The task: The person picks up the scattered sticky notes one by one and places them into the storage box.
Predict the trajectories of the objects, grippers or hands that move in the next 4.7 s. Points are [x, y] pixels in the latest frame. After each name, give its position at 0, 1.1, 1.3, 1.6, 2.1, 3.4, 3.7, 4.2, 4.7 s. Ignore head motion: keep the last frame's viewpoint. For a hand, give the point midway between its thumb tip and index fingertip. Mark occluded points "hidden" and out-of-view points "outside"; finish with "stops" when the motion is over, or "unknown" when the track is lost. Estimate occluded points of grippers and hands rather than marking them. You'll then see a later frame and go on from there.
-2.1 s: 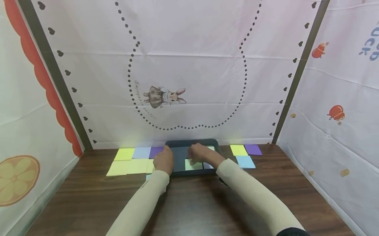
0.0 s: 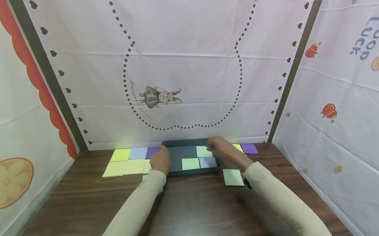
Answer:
light green sticky note: [233, 178] [233, 178] [233, 178] [233, 178] [233, 176] [211, 174] [203, 171] [193, 165] [186, 153]
right hand: [200, 148] [221, 164] [223, 169] [221, 171] [222, 171] [203, 165] [195, 162] [187, 157] [181, 146]

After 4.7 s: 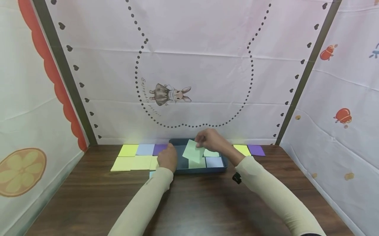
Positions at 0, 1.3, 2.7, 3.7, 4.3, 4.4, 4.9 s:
light green sticky note: [194, 152] [183, 162] stops
right hand: [188, 145] [175, 157] [172, 158] [189, 141] [208, 139] [211, 140] [226, 144]

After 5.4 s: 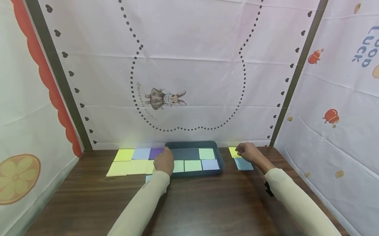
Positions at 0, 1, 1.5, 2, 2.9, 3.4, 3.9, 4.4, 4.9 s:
sky blue sticky note: [244, 165] [244, 165] [244, 164] [244, 164] [244, 166] [243, 164] [241, 155] [227, 147] [206, 146]
right hand: [229, 152] [233, 157] [232, 158] [232, 158] [234, 159] [234, 156] [232, 148] [219, 140] [198, 140]

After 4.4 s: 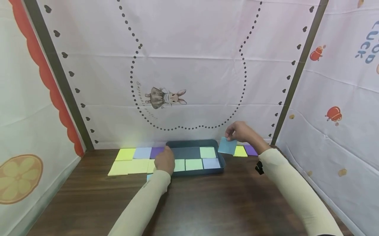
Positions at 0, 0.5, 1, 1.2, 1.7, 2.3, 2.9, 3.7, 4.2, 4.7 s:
sky blue sticky note: [227, 146] [207, 145] [195, 149] [193, 150] [194, 151] [192, 154] stops
right hand: [220, 139] [199, 139] [186, 143] [185, 144] [185, 144] [183, 147] [180, 148] [183, 150] [196, 140] [220, 139]

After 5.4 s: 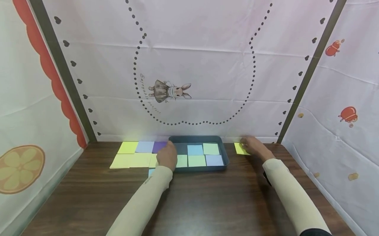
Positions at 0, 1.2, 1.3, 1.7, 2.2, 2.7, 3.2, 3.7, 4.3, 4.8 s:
bright yellow sticky note: [242, 149] [241, 153] [241, 153] [241, 153] [240, 153] [234, 141] [225, 136] [214, 138] [199, 140] [191, 141]
right hand: [234, 145] [233, 147] [233, 147] [233, 148] [233, 146] [229, 137] [220, 131] [208, 132] [193, 134] [185, 135]

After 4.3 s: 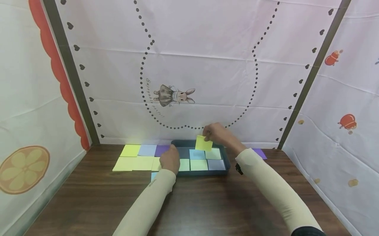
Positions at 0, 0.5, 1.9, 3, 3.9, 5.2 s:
bright yellow sticky note: [204, 143] [196, 144] [184, 152] [182, 156] hidden [183, 153]
right hand: [196, 138] [188, 138] [175, 146] [172, 145] [172, 146] [211, 134]

